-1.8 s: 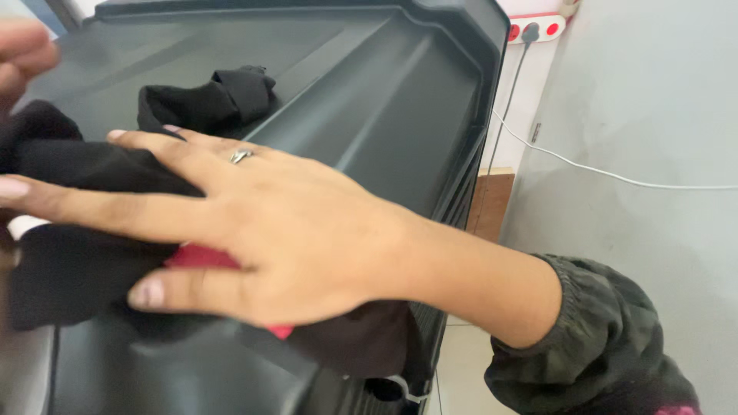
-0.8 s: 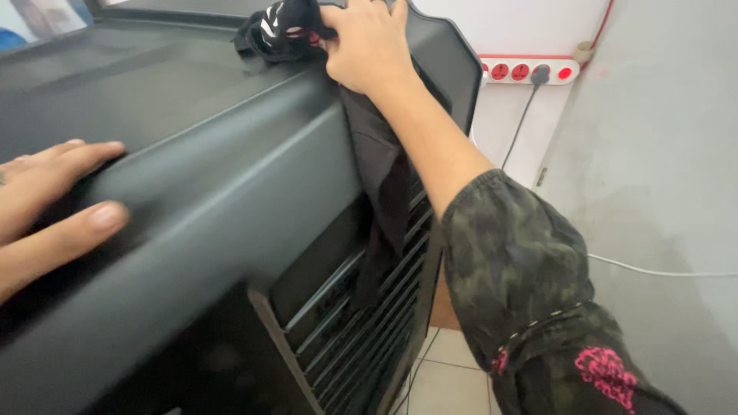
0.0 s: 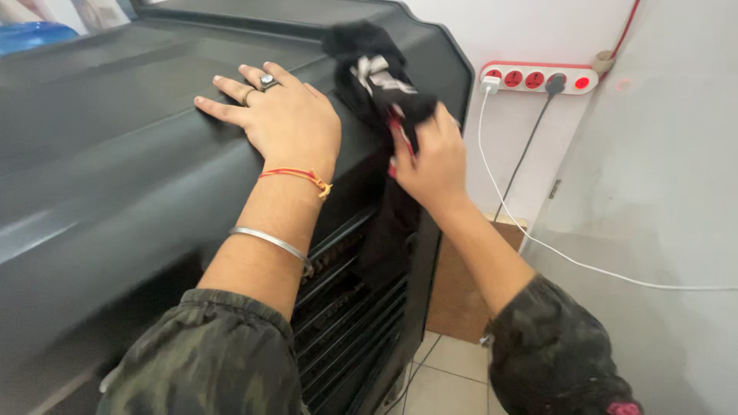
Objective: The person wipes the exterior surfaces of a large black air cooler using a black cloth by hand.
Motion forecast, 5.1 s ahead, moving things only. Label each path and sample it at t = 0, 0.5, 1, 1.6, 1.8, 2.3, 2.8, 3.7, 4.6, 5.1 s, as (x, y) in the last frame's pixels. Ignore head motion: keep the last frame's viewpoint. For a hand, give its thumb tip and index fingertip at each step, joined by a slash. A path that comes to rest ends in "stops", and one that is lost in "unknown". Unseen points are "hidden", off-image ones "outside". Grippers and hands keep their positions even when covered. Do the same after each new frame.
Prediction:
black cloth with red polka-dot patch: (384, 98) (431, 64) (365, 19) (430, 260) (431, 266) (297, 359) (418, 280) hidden (396, 336) (402, 287)
left hand: (303, 88)/(260, 60) (311, 86)/(265, 62) (320, 86)/(273, 63) (361, 117)/(309, 78) (372, 150)/(333, 100) (395, 310)/(401, 285) (388, 335)/(401, 307) (389, 358)/(397, 347) (396, 355)/(394, 322) (403, 371)/(407, 352)
right hand: (396, 130)/(400, 104) (419, 98)/(430, 67) (377, 18)/(393, 21) (421, 266)/(409, 286) (420, 276)/(408, 287) (325, 346)/(332, 325) (390, 306)/(389, 306) (339, 362)/(345, 346) (381, 334)/(387, 333) (383, 295)/(393, 288)

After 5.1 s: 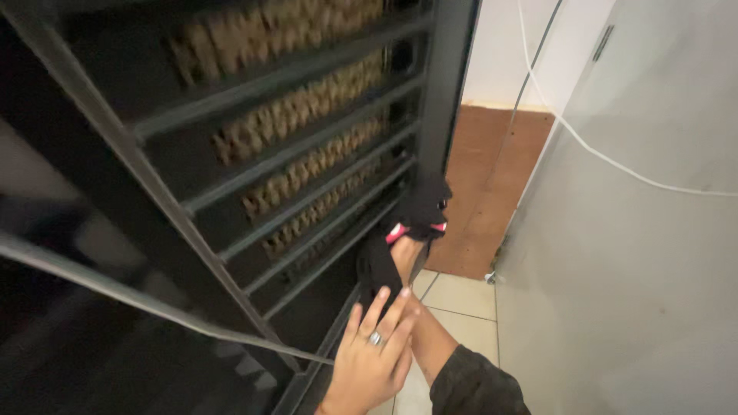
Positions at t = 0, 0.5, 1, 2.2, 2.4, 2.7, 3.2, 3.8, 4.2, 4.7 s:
black cloth with red polka-dot patch: (407, 228) (318, 200) (395, 143) (334, 276) (327, 183) (411, 184) (345, 257) (194, 265) (237, 277) (256, 250)
left hand: (405, 344)/(411, 316) (272, 290)/(231, 263) (287, 278)/(244, 244) (321, 304)/(271, 229) (326, 321)/(257, 232) (323, 320)/(253, 220) (321, 328)/(258, 219) (325, 307)/(320, 241) (297, 290)/(330, 263) (295, 283)/(297, 244)
right hand: (380, 239)/(394, 230) (320, 251)/(317, 222) (394, 126)/(423, 108) (307, 282)/(328, 250) (309, 218)/(333, 181) (407, 172)/(430, 167) (329, 241)/(338, 224) (251, 302)/(233, 263) (305, 291)/(311, 243) (296, 231)/(269, 206)

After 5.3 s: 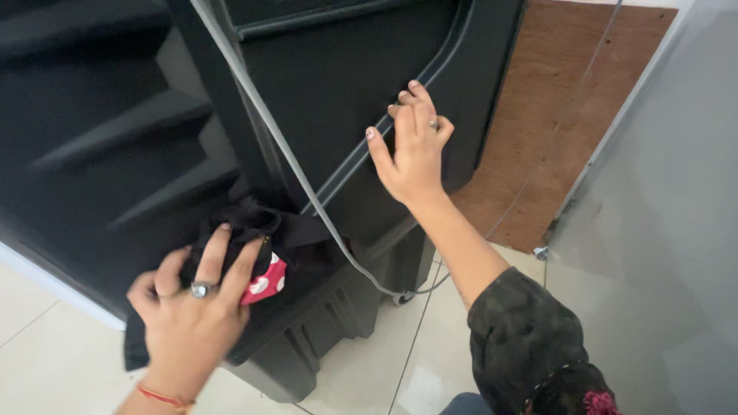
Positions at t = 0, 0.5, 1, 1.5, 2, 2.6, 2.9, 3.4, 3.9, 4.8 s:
black cloth with red polka-dot patch: (242, 259) (241, 263) (240, 266) (347, 135) (416, 55) (336, 170) (266, 263) (309, 318) (344, 271) (454, 171)
left hand: (239, 276)/(257, 235) (171, 71)/outside (252, 293)/(271, 233) (379, 138)/(387, 100) (448, 35)/outside (349, 178)/(368, 125) (259, 285)/(266, 238) (305, 345)/(296, 299) (312, 246)/(300, 200) (391, 205)/(399, 150)
right hand: (374, 133)/(390, 114) (370, 135)/(385, 116) (362, 143)/(382, 113) (466, 110)/(459, 90) (502, 163)/(516, 145) (382, 233)/(399, 214) (358, 252)/(371, 233) (317, 382)/(335, 326) (312, 313)/(308, 297) (418, 193)/(453, 185)

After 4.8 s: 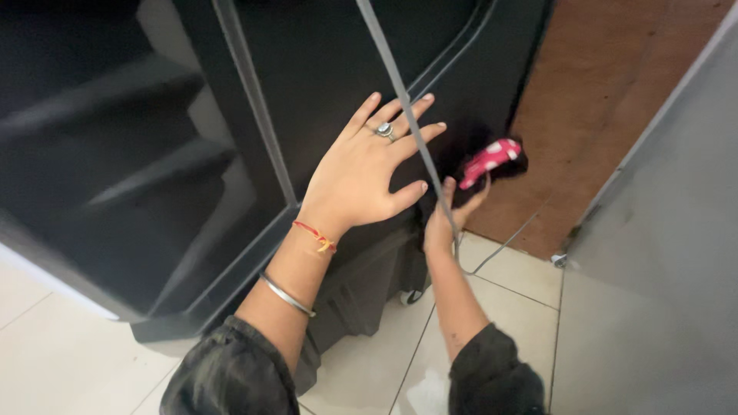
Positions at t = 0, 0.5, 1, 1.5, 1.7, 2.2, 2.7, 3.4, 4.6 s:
black cloth with red polka-dot patch: (487, 164) (449, 231) (481, 203) (337, 320) (345, 312) (361, 299) (411, 253) (434, 244) (455, 237)
left hand: (423, 188)/(438, 127) (403, 188)/(439, 140) (401, 187)/(433, 145) (393, 186)/(441, 122) (395, 185)/(440, 127) (403, 174)/(436, 127) (406, 179)/(427, 154) (398, 291)/(411, 257) (388, 300)/(400, 270)
right hand: (447, 185)/(484, 180) (425, 235)/(440, 236) (468, 201)/(483, 208) (306, 345)/(309, 318) (333, 342)/(339, 323) (364, 321)/(359, 320) (399, 269)/(420, 253) (411, 259)/(429, 242) (436, 252)/(443, 236)

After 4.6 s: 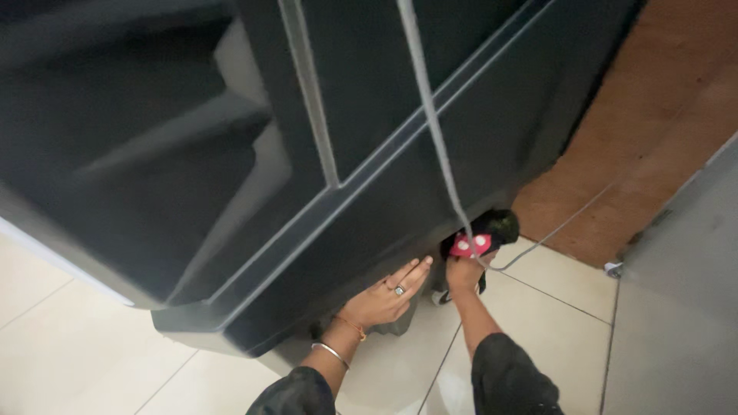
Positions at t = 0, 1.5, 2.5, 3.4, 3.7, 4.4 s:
black cloth with red polka-dot patch: (479, 237) (390, 280) (354, 315) (437, 315) (451, 251) (467, 248)
left hand: (406, 297)/(424, 268) (442, 328)/(453, 310) (422, 322)/(431, 304) (392, 319)/(403, 296) (396, 318)/(407, 296) (443, 269)/(446, 248)
right hand: (457, 251)/(465, 235) (368, 309)/(386, 281) (350, 321)/(357, 293) (443, 305)/(446, 285) (430, 267)/(440, 252) (430, 263)/(458, 249)

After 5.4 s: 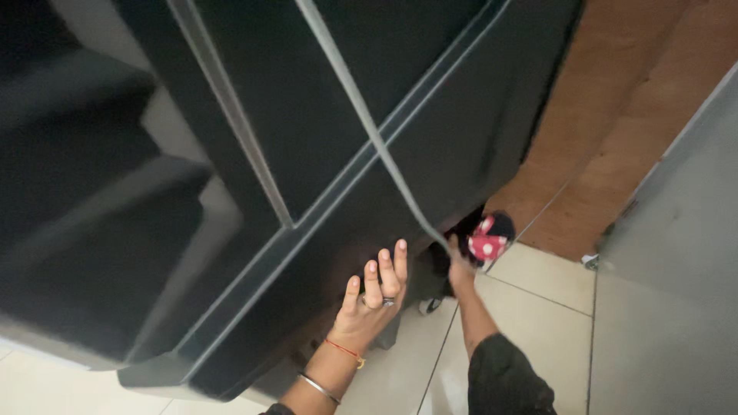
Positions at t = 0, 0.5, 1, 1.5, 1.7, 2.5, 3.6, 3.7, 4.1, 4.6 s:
black cloth with red polka-dot patch: (484, 242) (481, 354) (414, 96) (471, 43) (443, 65) (309, 227) (382, 215) (498, 153) (400, 94) (556, 106)
left hand: (391, 268)/(399, 241) (373, 293)/(371, 276) (341, 236)/(313, 200) (344, 240)/(317, 206) (343, 241)/(316, 207) (214, 321)/(176, 310) (348, 228)/(333, 180) (355, 232)/(333, 174) (371, 249)/(333, 156) (374, 254)/(344, 213)
right hand: (450, 240)/(463, 234) (507, 363)/(505, 334) (431, 157)/(408, 107) (450, 94)/(461, 38) (440, 99)/(451, 41) (340, 236)/(294, 221) (398, 223)/(402, 187) (457, 167)/(507, 131) (381, 136)/(405, 99) (531, 114)/(549, 117)

